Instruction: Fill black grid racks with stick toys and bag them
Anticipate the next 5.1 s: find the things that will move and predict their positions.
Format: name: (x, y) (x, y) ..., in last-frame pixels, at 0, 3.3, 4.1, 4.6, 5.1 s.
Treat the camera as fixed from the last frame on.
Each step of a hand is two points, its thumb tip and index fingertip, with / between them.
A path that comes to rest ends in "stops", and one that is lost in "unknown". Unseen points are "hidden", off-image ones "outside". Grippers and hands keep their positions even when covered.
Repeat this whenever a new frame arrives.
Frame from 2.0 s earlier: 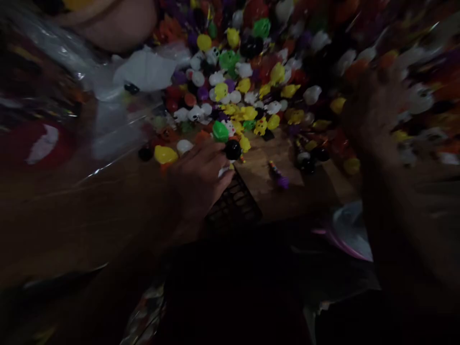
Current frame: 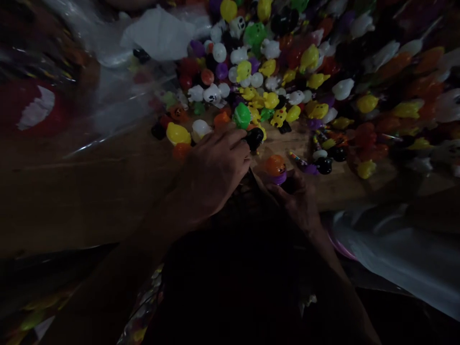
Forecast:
orange pumpkin stick toy with purple collar: (275, 168) (251, 149) stops
left hand: (247, 156)/(247, 158) (206, 179)/(199, 180) (213, 185)/(218, 179) (219, 192)/(224, 194) (221, 191)/(226, 190)

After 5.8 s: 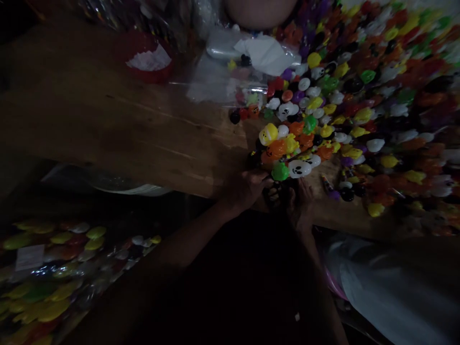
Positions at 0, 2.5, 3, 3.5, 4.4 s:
left hand: (273, 180)/(269, 183) (279, 182)/(264, 123) (283, 176)/(276, 169) (268, 176)/(262, 155) (276, 173)/(275, 168)
right hand: (290, 189)/(292, 176) (320, 182)/(340, 165) (352, 182)/(345, 181) (344, 163)/(345, 168) unknown

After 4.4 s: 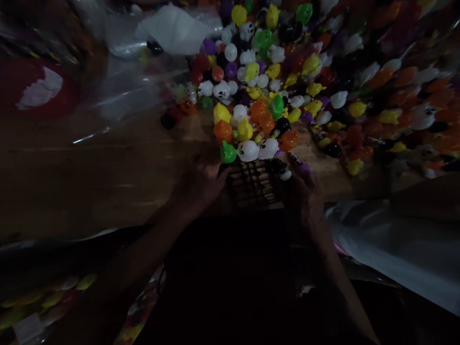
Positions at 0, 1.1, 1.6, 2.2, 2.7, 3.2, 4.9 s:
black stick toy with white collar: hidden (230, 195) (231, 196) (255, 180) (246, 168) (238, 171) (230, 169)
black stick toy with yellow collar: (333, 149) (333, 149) (333, 149) (333, 149) (333, 149) (333, 149) (267, 168)
left hand: (231, 166)/(230, 161) (245, 206)/(240, 180) (244, 208)/(248, 183) (227, 195)/(233, 187) (226, 184)/(228, 180) (244, 181)/(246, 155) (234, 177)/(230, 176)

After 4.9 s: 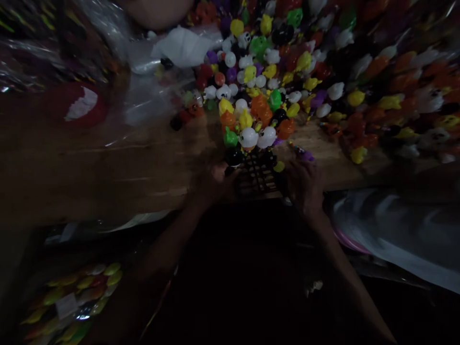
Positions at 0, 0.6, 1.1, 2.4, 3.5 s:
black stick toy with yellow collar: (270, 160) (256, 166) (253, 164) hidden (234, 156)
left hand: (240, 170)/(236, 170) (234, 171)/(233, 167) (236, 174)/(235, 167) (249, 147)/(261, 128) (242, 152)/(256, 130)
right hand: (285, 173)/(283, 166) (276, 175)/(271, 170) (278, 173)/(273, 169) (242, 161)/(240, 162) (322, 133)/(317, 127)

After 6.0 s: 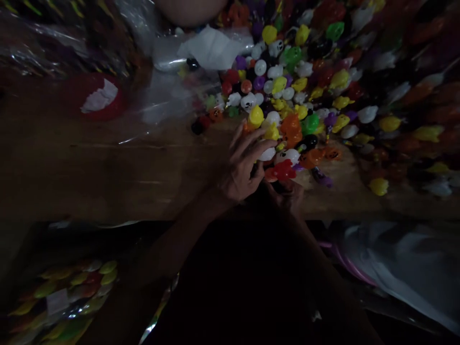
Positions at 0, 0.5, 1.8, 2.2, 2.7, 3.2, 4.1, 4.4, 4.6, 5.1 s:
red stick toy: (281, 172) (269, 171) (268, 171) (281, 174) (280, 168) (278, 164) (261, 167) stops
left hand: (255, 162)/(275, 144) (274, 174)/(279, 146) (265, 156)/(272, 147) (258, 155)/(269, 142) (256, 155)/(268, 141) (255, 154)/(268, 141) (268, 175)/(289, 135) (273, 177)/(293, 135) (270, 171)/(291, 130) (265, 172)/(275, 136)
right hand: (264, 179)/(264, 182) (258, 182)/(254, 185) (260, 177)/(258, 182) (265, 186)/(268, 186) (257, 179)/(259, 178) (256, 178)/(259, 175) (384, 161)/(376, 163) (358, 152)/(357, 142) (369, 150)/(367, 135) (313, 203)/(314, 193)

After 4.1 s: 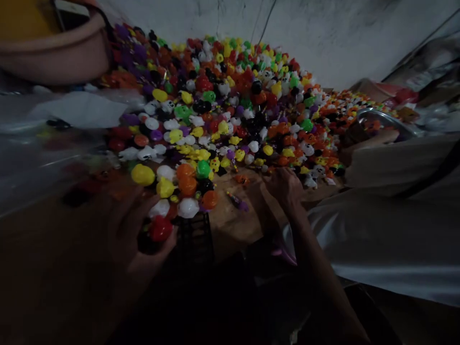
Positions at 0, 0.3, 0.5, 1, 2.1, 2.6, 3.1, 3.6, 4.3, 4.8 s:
orange stick toy with white collar: hidden hidden hidden (223, 213) (214, 221) (187, 225) (170, 223) (178, 221) (168, 224) hidden
left hand: (172, 226)/(161, 191) (174, 229)/(168, 189) (170, 223)/(163, 185) (169, 224)/(159, 190) (83, 231)/(104, 190) (133, 238)/(143, 214) (142, 232)/(146, 211) (145, 231)/(149, 216) (145, 223)/(162, 205) (174, 223)/(175, 208)
right hand: (270, 174)/(268, 176) (257, 171)/(254, 163) (259, 169)/(254, 159) (234, 229)/(234, 218) (205, 241)/(201, 237) (206, 240)/(203, 237) (187, 225)/(190, 220) (199, 231)/(198, 228) (180, 230)/(174, 224) (172, 226)/(171, 220)

